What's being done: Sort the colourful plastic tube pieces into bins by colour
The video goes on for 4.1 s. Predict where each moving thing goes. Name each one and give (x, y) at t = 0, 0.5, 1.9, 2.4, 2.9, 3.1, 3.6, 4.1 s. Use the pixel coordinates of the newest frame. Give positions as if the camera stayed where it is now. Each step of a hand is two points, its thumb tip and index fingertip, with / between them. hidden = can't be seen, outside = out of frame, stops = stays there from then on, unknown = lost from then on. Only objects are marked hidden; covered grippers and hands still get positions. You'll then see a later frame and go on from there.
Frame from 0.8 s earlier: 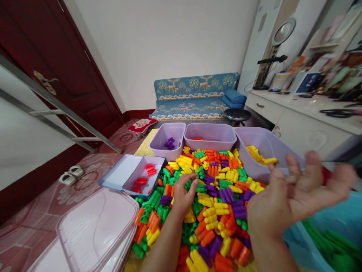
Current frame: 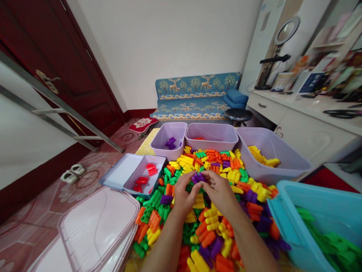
purple tube piece: (197, 178) (182, 160) hidden hidden hidden hidden hidden hidden
yellow tube piece: hidden hidden (192, 173) (203, 179) (212, 171) (218, 170) hidden hidden
orange tube piece: hidden hidden hidden hidden (199, 174) (199, 174) (202, 178) (210, 168)
left hand: (199, 183)/(198, 174) (181, 159)/(178, 154) (190, 178)/(190, 168) (203, 184)/(203, 175) (192, 175)/(194, 177) (191, 174)/(194, 178) (194, 177)/(196, 178) (193, 177)/(192, 166)
right hand: (202, 181)/(198, 175) (204, 180)/(201, 175) (205, 179)/(202, 175) (208, 181)/(206, 176) (212, 174)/(214, 171) (222, 170)/(222, 170) (203, 181)/(202, 172) (213, 172)/(215, 165)

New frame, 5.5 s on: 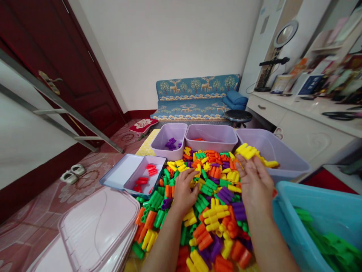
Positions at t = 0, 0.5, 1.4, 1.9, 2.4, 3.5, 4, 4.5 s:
orange tube piece: (215, 172) (215, 172) (196, 177) (200, 181) (207, 182) (213, 140) stops
green tube piece: hidden hidden hidden hidden hidden (200, 191) (201, 182) (196, 173)
left hand: (196, 185)/(200, 173) (194, 179)/(196, 172) (194, 178)/(196, 171) (190, 176)/(191, 166) (187, 174)/(189, 166) (187, 175)/(193, 172) (193, 179)/(193, 168) (188, 176)/(184, 167)
right hand: (246, 163)/(248, 156) (217, 177)/(218, 164) (201, 181)/(198, 173) (203, 182)/(197, 177) (213, 184)/(208, 178) (199, 197)/(195, 178) (196, 187)/(196, 169) (198, 181)/(201, 168)

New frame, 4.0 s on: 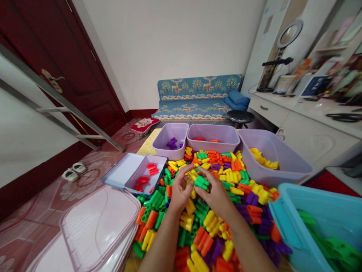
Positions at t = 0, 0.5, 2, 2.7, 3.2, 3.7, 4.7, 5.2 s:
green tube piece: (202, 183) (198, 174) hidden hidden hidden hidden hidden hidden
yellow tube piece: (192, 175) (190, 173) (202, 186) hidden hidden hidden hidden hidden
green tube piece: hidden hidden hidden (205, 180) (203, 179) (211, 174) (344, 232) (344, 232)
green tube piece: hidden hidden hidden hidden hidden (200, 175) (201, 179) (208, 179)
left hand: (194, 179)/(195, 168) (190, 176)/(186, 167) (198, 181)/(194, 173) (199, 183)/(199, 175) (199, 186)/(202, 171) (197, 182)/(196, 182) (198, 187)/(197, 188) (196, 186)/(202, 171)
right hand: (197, 187)/(197, 169) (200, 181)/(203, 169) (206, 188)/(201, 183) (209, 185)/(208, 174) (203, 184)/(199, 171) (209, 176)/(208, 171) (206, 181)/(204, 172) (211, 183)/(209, 178)

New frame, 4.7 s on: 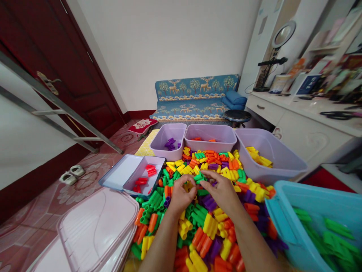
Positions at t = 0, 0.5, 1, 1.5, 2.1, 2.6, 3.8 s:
left hand: (196, 187)/(194, 188) (194, 186)/(200, 171) (199, 187)/(206, 182) (196, 183)/(193, 167) (199, 184)/(194, 172) (190, 177)/(191, 171) (188, 175)/(189, 170)
right hand: (203, 180)/(202, 172) (209, 182)/(207, 178) (343, 188)/(313, 167) (218, 179)/(214, 168) (212, 179)/(206, 173) (208, 180)/(204, 176) (224, 185)/(219, 179)

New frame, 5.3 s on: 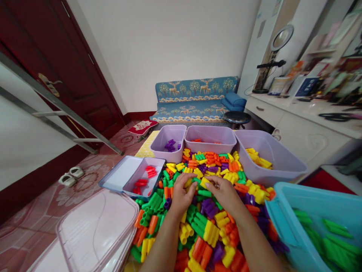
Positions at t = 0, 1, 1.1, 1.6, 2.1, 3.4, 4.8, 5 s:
green tube piece: hidden hidden (206, 187) (200, 181) (200, 182) hidden hidden hidden
green tube piece: hidden hidden hidden hidden hidden (208, 184) (203, 184) (200, 186)
right hand: (206, 183)/(203, 180) (212, 196)/(208, 185) (208, 189)/(205, 183) (202, 183)/(201, 181) (203, 184)/(201, 180) (217, 183)/(212, 172) (202, 188)/(199, 179) (200, 191)/(196, 178)

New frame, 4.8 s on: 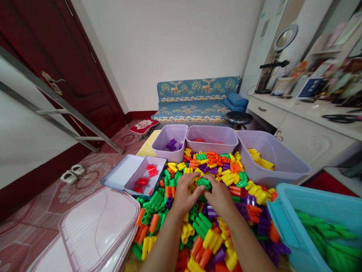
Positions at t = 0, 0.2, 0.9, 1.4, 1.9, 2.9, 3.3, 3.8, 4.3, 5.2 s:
green tube piece: (204, 184) (202, 185) (355, 194) hidden hidden hidden hidden hidden hidden hidden
yellow tube piece: hidden hidden hidden hidden (200, 179) (211, 179) (213, 182) hidden hidden hidden
yellow tube piece: hidden hidden hidden hidden hidden hidden hidden (209, 184) (207, 182) (220, 180)
left hand: (202, 185)/(201, 175) (198, 181)/(200, 178) (195, 181)/(200, 179) (195, 181)/(199, 179) (200, 185)/(200, 174) (200, 187)/(202, 176) (195, 183)/(199, 178) (195, 184)/(200, 180) stops
right hand: (203, 188)/(201, 179) (202, 190)/(197, 178) outside/(329, 172) (231, 173)/(232, 165) (209, 187)/(204, 173) (208, 184)/(205, 174) (213, 184)/(213, 182) (222, 175)/(221, 168) (212, 185)/(212, 183) (220, 179)/(219, 172)

